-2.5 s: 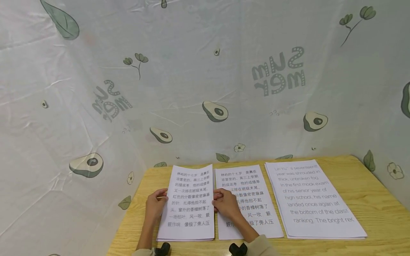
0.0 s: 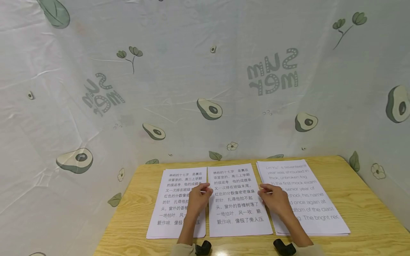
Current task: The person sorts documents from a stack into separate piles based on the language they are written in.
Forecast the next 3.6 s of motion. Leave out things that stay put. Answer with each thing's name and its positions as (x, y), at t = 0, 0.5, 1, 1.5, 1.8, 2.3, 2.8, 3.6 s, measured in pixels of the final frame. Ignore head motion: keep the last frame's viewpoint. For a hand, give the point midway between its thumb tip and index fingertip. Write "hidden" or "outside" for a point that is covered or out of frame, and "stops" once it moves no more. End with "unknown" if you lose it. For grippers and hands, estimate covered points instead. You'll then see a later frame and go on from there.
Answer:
white sheet with Chinese text: (236, 198) (236, 198) (236, 198) (237, 198) (238, 198) (233, 193) (220, 194) (193, 198)
left hand: (215, 187) (214, 188) (215, 190) (215, 190) (215, 189) (209, 185) (197, 186) (173, 190)
right hand: (263, 189) (266, 191) (263, 192) (263, 192) (264, 190) (260, 186) (246, 185) (220, 192)

